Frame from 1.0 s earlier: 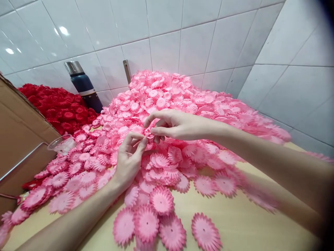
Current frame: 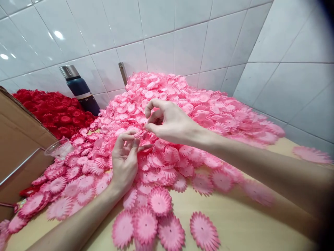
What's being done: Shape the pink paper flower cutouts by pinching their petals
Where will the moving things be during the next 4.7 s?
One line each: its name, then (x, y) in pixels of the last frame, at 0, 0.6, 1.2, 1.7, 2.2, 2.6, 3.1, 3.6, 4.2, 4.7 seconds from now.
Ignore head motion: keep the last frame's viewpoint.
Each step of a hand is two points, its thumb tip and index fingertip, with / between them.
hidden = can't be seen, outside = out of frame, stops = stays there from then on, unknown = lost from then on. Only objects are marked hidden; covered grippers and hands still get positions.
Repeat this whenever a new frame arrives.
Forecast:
pink paper flower cutout stack: (141, 135) (145, 138) (139, 140) (140, 139) (142, 137) (143, 142) (146, 145) (146, 139) (145, 137) (137, 137)
left hand: (141, 138)/(138, 142) (148, 141)/(148, 145) (141, 140)/(138, 149) (143, 141)/(136, 139) (141, 138)/(139, 139) (149, 143)/(148, 144) (155, 151)/(154, 152) (145, 142)/(143, 144) (147, 141)/(144, 143) (138, 139)/(136, 142)
right hand: (150, 129)/(148, 121) (149, 137)/(141, 132) (169, 104)/(164, 101) (157, 126)/(153, 127) (148, 133)/(144, 128) (141, 139)/(148, 133) (138, 151)/(148, 140) (142, 139)/(145, 137) (143, 134)/(147, 138) (164, 108)/(159, 105)

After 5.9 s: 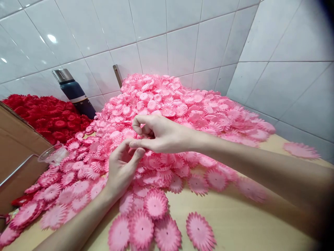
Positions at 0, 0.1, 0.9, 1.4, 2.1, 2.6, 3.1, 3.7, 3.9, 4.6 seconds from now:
pink paper flower cutout stack: (136, 146) (136, 146) (139, 142) (134, 143) (133, 143) (137, 139) (137, 143) stops
left hand: (144, 146)/(144, 147) (145, 146)/(145, 146) (141, 144)/(142, 144) (136, 142)/(138, 144) (138, 144)/(134, 147) (143, 145)/(135, 138) (142, 148)/(141, 143) (142, 147)/(140, 143) (143, 148)/(143, 143) (139, 146)/(140, 144)
right hand: (132, 146)/(144, 135) (131, 147)/(144, 136) (142, 146)/(136, 139) (146, 143)/(135, 145) (139, 140)/(144, 145) (143, 135)/(135, 134) (140, 142)/(138, 139) (144, 142)/(140, 138) (140, 143)/(143, 137) (134, 141)/(136, 139)

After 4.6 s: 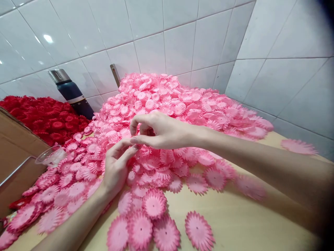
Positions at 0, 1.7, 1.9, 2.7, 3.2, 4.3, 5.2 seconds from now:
pink paper flower cutout stack: (136, 144) (135, 136) (135, 137) hidden hidden hidden hidden
pink paper flower cutout stack: (199, 231) (199, 231) (199, 231) (162, 163) (150, 140) (136, 142) (136, 139)
left hand: (137, 146)/(138, 144) (135, 143)/(128, 137) (136, 143)/(131, 139) (137, 144)/(136, 142) (147, 152)/(140, 138) (135, 140)/(137, 141) (135, 141)/(137, 139)
right hand: (131, 141)/(134, 138) (142, 136)/(137, 132) (137, 136)/(138, 131) unknown

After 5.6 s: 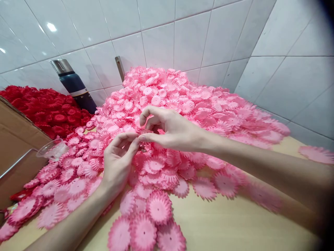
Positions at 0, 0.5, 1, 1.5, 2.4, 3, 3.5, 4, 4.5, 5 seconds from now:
left hand: (141, 141)/(138, 136) (144, 143)/(142, 139) (145, 145)/(143, 140) (140, 138)/(140, 136) (138, 140)/(140, 141) (142, 140)/(143, 145) (145, 142)/(145, 145) (142, 142)/(142, 147) (144, 142)/(142, 142) (145, 144)/(136, 148)
right hand: (141, 139)/(143, 130) (148, 141)/(143, 136) (147, 142)/(144, 140) (146, 142)/(144, 138) (143, 144)/(143, 134) (154, 141)/(151, 129) (152, 146)/(150, 147) (156, 136)/(156, 133) (147, 142)/(162, 146) (157, 138)/(158, 139)

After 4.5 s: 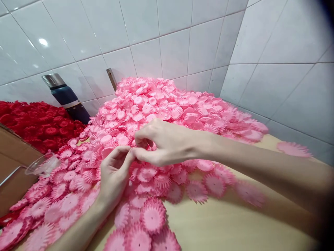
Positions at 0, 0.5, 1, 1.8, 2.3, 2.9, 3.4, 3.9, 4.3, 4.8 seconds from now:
pink paper flower cutout stack: (134, 150) (138, 150) (137, 153) (129, 153) (129, 151) (127, 149) (131, 145) (133, 146) (132, 153) (134, 148)
left hand: (136, 151)/(135, 151) (138, 153)/(130, 158) (137, 153)/(132, 150) (130, 150)/(126, 157) (132, 149)/(131, 159) (128, 147)/(120, 168) (133, 147)/(130, 156) (135, 149)/(127, 152) (131, 153)/(135, 154) (134, 150)/(135, 145)
right hand: (138, 151)/(152, 154) (148, 147)/(149, 148) (144, 154)/(145, 163) (151, 117)/(155, 122) (149, 106)/(155, 108) (147, 134)/(141, 128) (139, 135)/(141, 133) (139, 143)/(143, 144) (147, 134)/(142, 136) (150, 133)/(141, 137)

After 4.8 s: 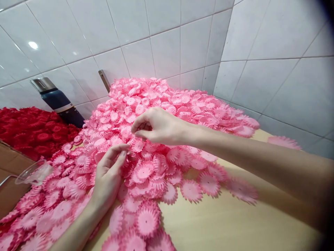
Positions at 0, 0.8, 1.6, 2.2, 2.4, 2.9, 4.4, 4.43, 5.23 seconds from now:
pink paper flower cutout stack: (127, 151) (123, 146) (129, 151) (130, 148) (124, 152) (122, 158) (130, 147) (130, 147) hidden
left hand: (127, 153)/(128, 147) (126, 149)/(125, 158) (132, 155)/(133, 157) (129, 152)/(127, 151) (127, 150)/(114, 161) (118, 153)/(124, 165) (127, 151)/(113, 161) (127, 152)/(113, 162) (125, 149)/(123, 149)
right hand: (142, 135)/(133, 139) (133, 142)/(130, 145) (130, 159)/(122, 146) (134, 149)/(131, 144) (135, 138)/(134, 135) (128, 164)/(129, 164) (142, 132)/(137, 135) (142, 132)/(136, 136) (160, 216)/(164, 209)

